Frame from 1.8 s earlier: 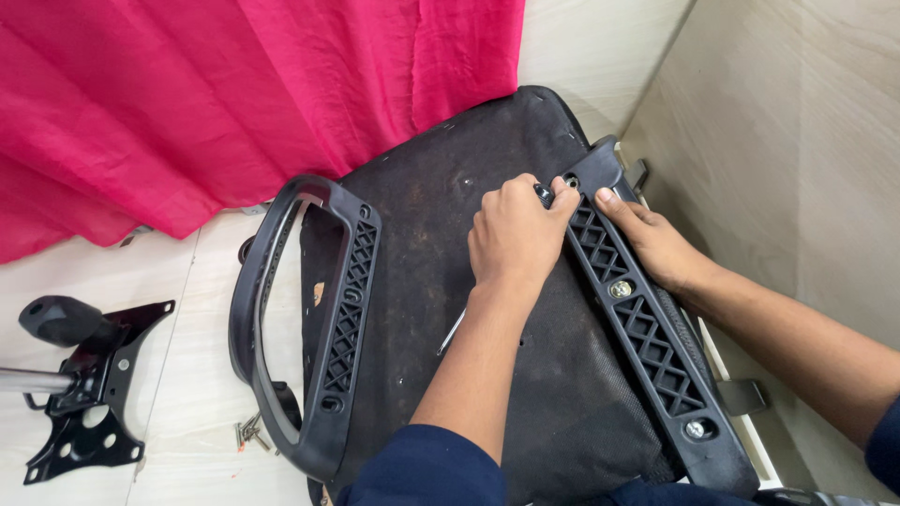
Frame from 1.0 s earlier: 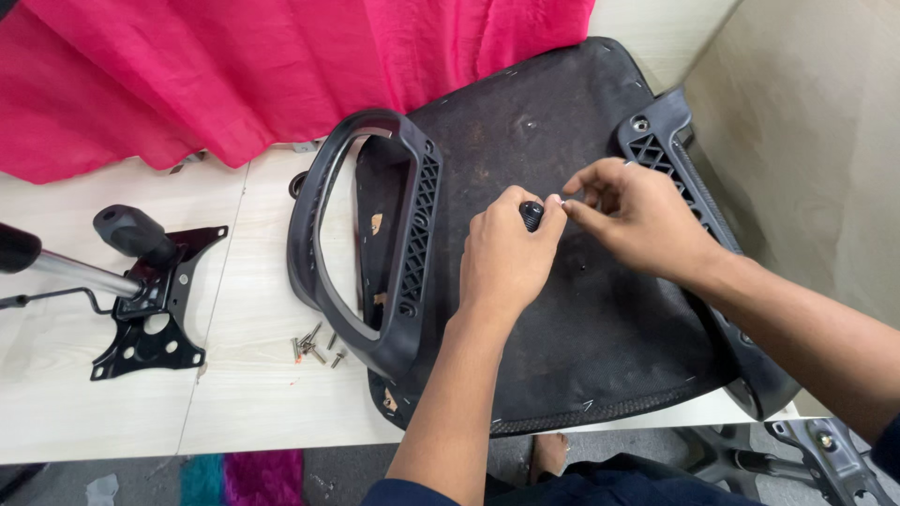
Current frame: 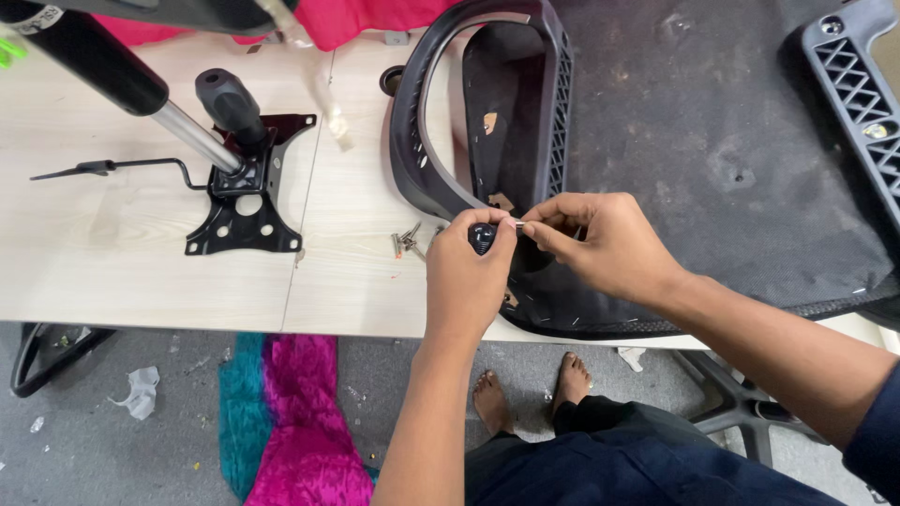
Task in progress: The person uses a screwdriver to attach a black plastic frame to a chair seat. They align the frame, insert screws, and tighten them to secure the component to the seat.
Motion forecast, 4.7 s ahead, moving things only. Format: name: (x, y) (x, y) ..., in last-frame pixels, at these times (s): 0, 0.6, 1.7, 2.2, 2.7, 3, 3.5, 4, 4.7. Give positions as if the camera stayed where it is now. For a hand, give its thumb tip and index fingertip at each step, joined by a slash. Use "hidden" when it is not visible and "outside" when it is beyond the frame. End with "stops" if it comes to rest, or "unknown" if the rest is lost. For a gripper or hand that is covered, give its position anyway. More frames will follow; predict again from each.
black-handled screwdriver: (481, 239) (440, 288) (394, 334) (406, 283) (453, 242) (505, 224) (557, 249) (603, 208) (690, 139)
left hand: (511, 221)/(510, 227) (468, 283)/(458, 286) (422, 298)/(412, 287) (425, 259)/(420, 276) (472, 201)/(473, 225) (539, 188)/(538, 213) (554, 142)/(558, 162) (571, 104)/(579, 125) (643, 30)/(648, 72)
right hand: (529, 232)/(526, 225) (499, 279)/(501, 269) (497, 309)/(495, 294) (506, 295)/(503, 288) (517, 276)/(514, 273) (539, 272)/(540, 276) (624, 203)/(619, 194) (680, 165)/(724, 158) (700, 153)/(691, 169)

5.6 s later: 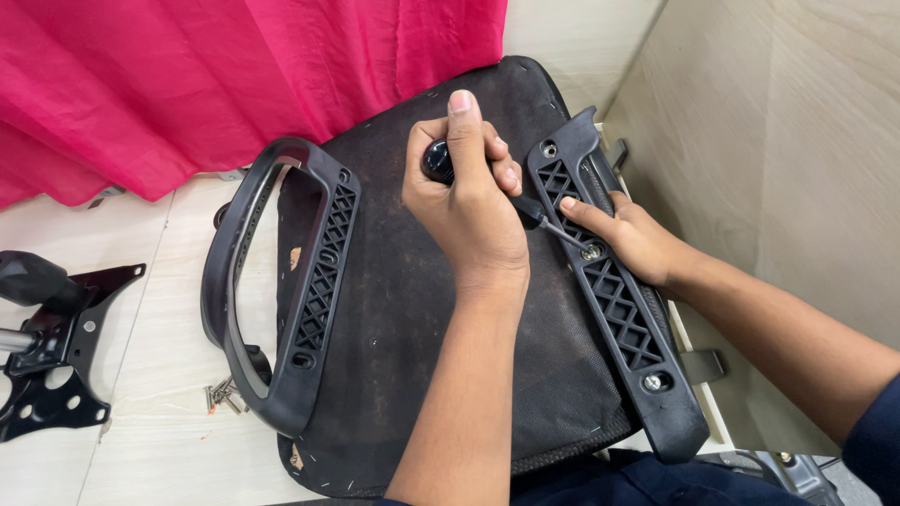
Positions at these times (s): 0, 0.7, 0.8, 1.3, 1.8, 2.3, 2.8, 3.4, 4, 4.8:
black-handled screwdriver: (515, 201) (542, 183) (543, 187) (567, 178) (559, 192) (556, 205) (553, 192) (548, 201) (554, 198) (556, 194)
left hand: (456, 93)/(480, 141) (484, 99)/(530, 45) (493, 96)/(538, 61) (551, 140)/(571, 87) (552, 144)/(552, 100) (547, 171)/(553, 96) (575, 157)/(559, 111) (558, 168)/(555, 125) (534, 158)/(557, 60) (544, 154)/(569, 50)
right hand: (568, 202)/(578, 202) (572, 211)/(575, 222) stops

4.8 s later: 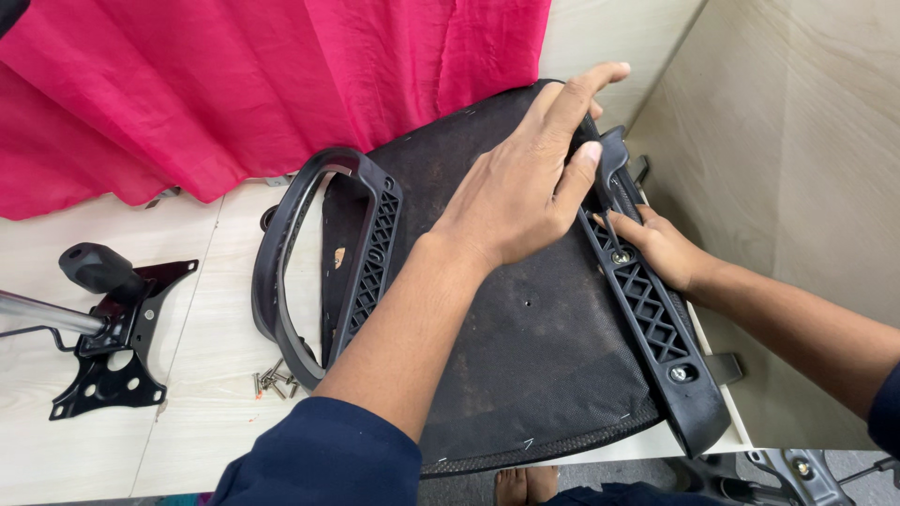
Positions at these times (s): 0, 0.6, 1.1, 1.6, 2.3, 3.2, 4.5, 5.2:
black-handled screwdriver: (598, 184) (599, 186) (608, 167) (605, 196) (610, 219) (618, 240) (603, 204) (618, 244)
left hand: (588, 150)/(616, 62) (640, 141)/(607, 157) (669, 153)/(628, 160) (589, 230)/(610, 182) (595, 196)/(573, 164) (623, 211)/(614, 165) (593, 220)/(587, 180) (631, 221)/(611, 188)

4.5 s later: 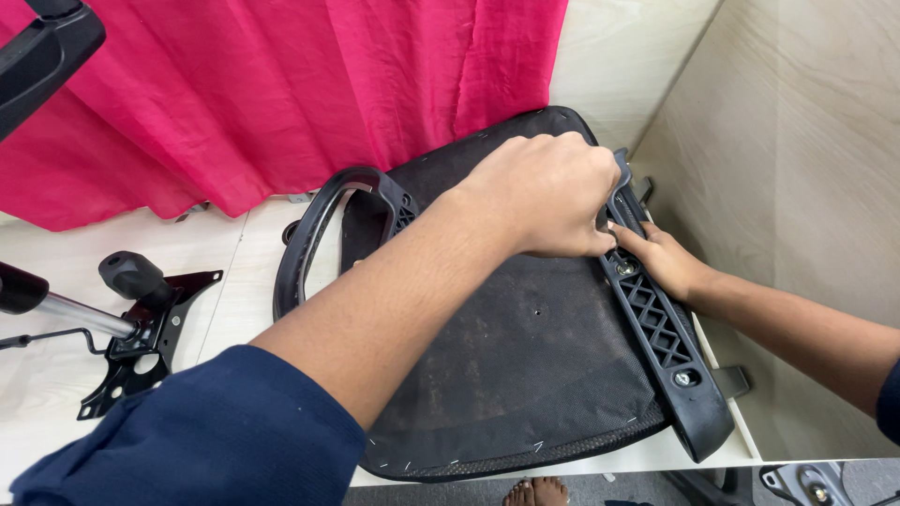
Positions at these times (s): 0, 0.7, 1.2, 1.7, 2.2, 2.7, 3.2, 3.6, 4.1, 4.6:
black-handled screwdriver: (605, 221) (620, 257) (602, 232) (606, 225) (619, 227) (634, 228) (622, 179) (639, 192) (625, 196) (646, 199)
left hand: (595, 235)/(589, 198) (631, 236)/(612, 206) (592, 238)/(596, 220) (610, 208)/(593, 199) (593, 224)/(605, 202) (636, 185)/(629, 190) (648, 116)/(651, 114) (635, 114)/(638, 110) (607, 129)/(620, 128) (627, 142)/(660, 188)

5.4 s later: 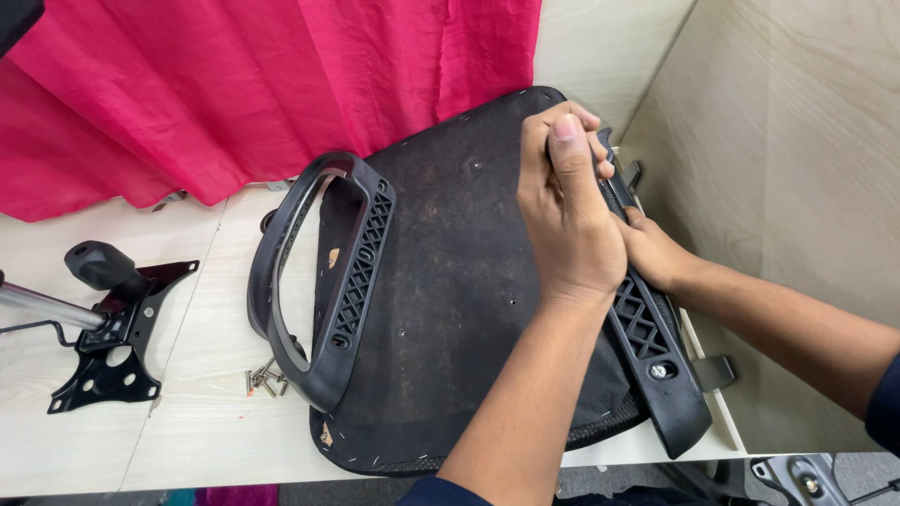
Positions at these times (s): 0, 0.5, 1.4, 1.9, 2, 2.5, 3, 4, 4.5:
black-handled screwdriver: (579, 171) (619, 164) (593, 159) (589, 170) (592, 168) (599, 157) (601, 152) (578, 169) (583, 179)
left hand: (564, 123)/(605, 143) (611, 134)/(636, 128) (633, 126)/(583, 135) (589, 159)/(613, 148) (593, 152)/(617, 151) (651, 136)/(618, 146) (673, 104)/(631, 144) (623, 134)/(561, 158) (640, 163)/(581, 117)

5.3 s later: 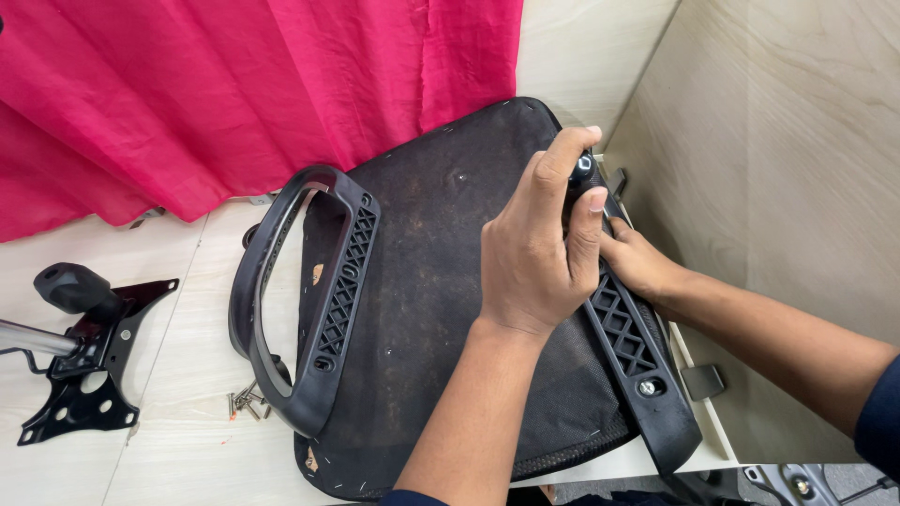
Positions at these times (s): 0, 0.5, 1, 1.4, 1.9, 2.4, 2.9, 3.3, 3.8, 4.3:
black-handled screwdriver: (585, 194) (570, 206) (550, 216) (541, 219) (537, 217) (540, 211) (547, 213) (540, 214) (546, 213) (549, 211)
left hand: (597, 181)/(584, 143) (566, 182)/(564, 126) (569, 189)/(549, 140) (519, 188)/(519, 146) (541, 183)/(501, 164) (545, 178)/(516, 147) (548, 167)/(539, 138) (505, 175)/(507, 106) (539, 171)/(536, 116) (550, 184)/(530, 140)

